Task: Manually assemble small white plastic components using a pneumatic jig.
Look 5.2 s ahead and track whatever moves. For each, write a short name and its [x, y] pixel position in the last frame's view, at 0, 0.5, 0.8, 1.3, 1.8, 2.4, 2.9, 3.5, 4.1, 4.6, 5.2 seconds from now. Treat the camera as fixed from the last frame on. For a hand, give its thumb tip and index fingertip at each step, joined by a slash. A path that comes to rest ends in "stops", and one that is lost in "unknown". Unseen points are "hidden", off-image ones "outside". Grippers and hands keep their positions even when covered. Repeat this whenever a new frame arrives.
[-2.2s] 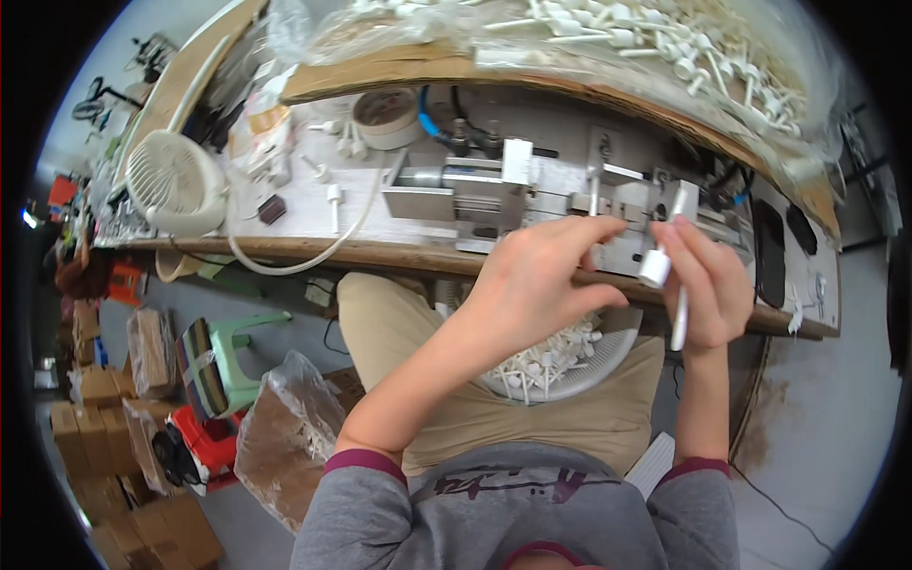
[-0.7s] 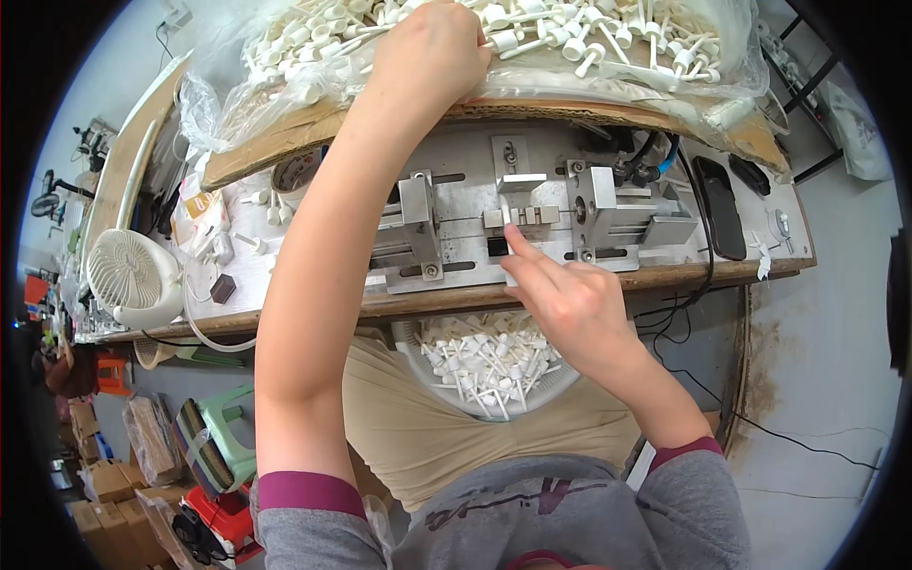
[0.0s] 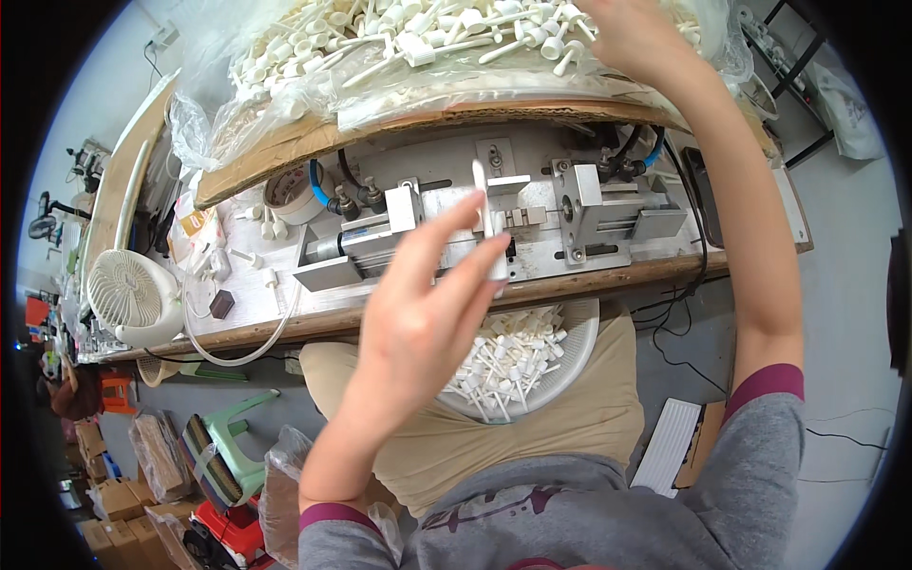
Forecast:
white plastic stem with cap: hidden [515, 41] [552, 5] [484, 210] [494, 217] [494, 266] hidden hidden hidden hidden hidden
white plastic stem with cap: hidden [509, 74] [509, 74] [512, 74] [561, 87] [528, 215] [492, 223] hidden hidden hidden hidden
white plastic stem with cap: hidden [491, 55] [491, 55] [491, 55] [491, 55] [496, 62] [475, 61] [494, 237] [494, 219] hidden hidden
white plastic stem with cap: hidden hidden hidden hidden hidden hidden hidden [537, 38] [570, 88] [495, 237] [501, 247]
left hand: [485, 277]/[496, 239] [500, 286]/[502, 259] [507, 285]/[505, 247] [486, 268]/[490, 228] [498, 287]/[500, 259] [469, 71]/[464, 55] [490, 73]/[477, 58] [489, 290]/[499, 256] [515, 280]/[510, 244] [503, 7]/outside [440, 128]/[447, 87]
right hand: [581, 21]/outside [525, 54]/[524, 38] [549, 27]/[565, 18] [518, 101]/[506, 72] [542, 72]/[548, 67] [536, 266]/[531, 234] [509, 289]/[505, 259] [561, 48]/[568, 28] [581, 122]/[559, 91] [520, 289]/[513, 267] [543, 91]/[542, 65]

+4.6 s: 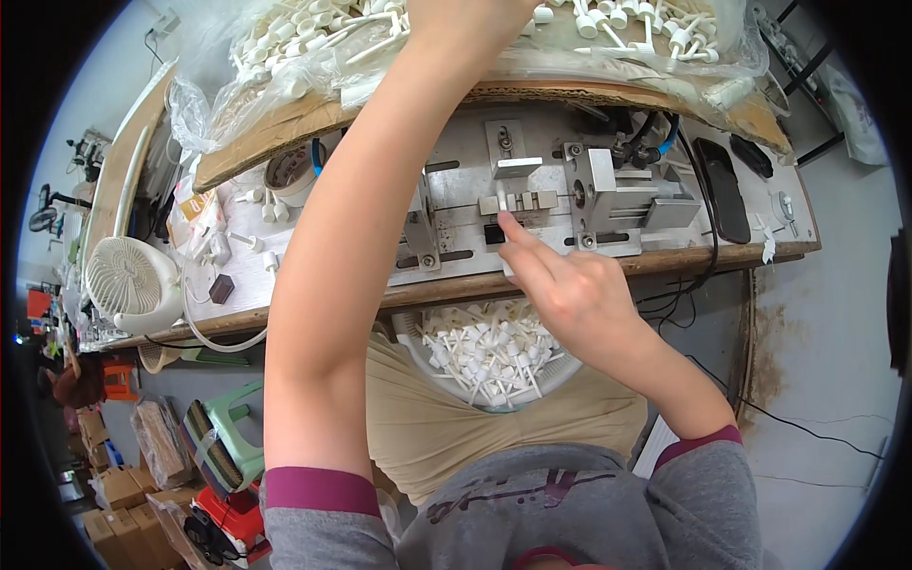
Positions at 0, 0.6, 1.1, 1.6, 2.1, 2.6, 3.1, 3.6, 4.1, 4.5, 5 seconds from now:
white plastic stem with cap: hidden [465, 109] [503, 212] [504, 227] hidden hidden hidden hidden hidden hidden hidden
white plastic stem with cap: hidden [512, 26] [503, 41] [543, 186] [515, 222] [503, 226] [505, 229] hidden hidden hidden hidden
white plastic stem with cap: hidden hidden hidden hidden hidden [452, 101] [452, 173] [504, 214] hidden hidden hidden
white plastic stem with cap: hidden hidden hidden hidden hidden hidden hidden [520, 25] [601, 42] [507, 232] [502, 208]
white plastic stem with cap: hidden hidden hidden hidden hidden hidden hidden hidden [632, 27] [594, 198] [608, 245]
white plastic stem with cap: hidden hidden hidden hidden hidden hidden hidden hidden hidden [630, 216] [663, 260]
left hand: outside [449, 105]/[458, 62] [510, 279]/[516, 246] [495, 219]/[487, 168] [449, 52]/[440, 34] [460, 143]/[461, 97] [445, 242]/[462, 183] [509, 278]/[512, 250] [535, 265]/[523, 221] [521, 283]/[520, 246] [521, 280]/[519, 243]
right hand: [528, 275]/[521, 253] [557, 72]/[556, 45] [519, 52]/[516, 32] [564, 233]/[551, 201] [519, 293]/[500, 266] [521, 267]/[498, 235] [528, 247]/[509, 213] [514, 30]/[497, 11] [549, 13]/[557, 32] [584, 172]/[572, 216] [596, 221]/[575, 230]

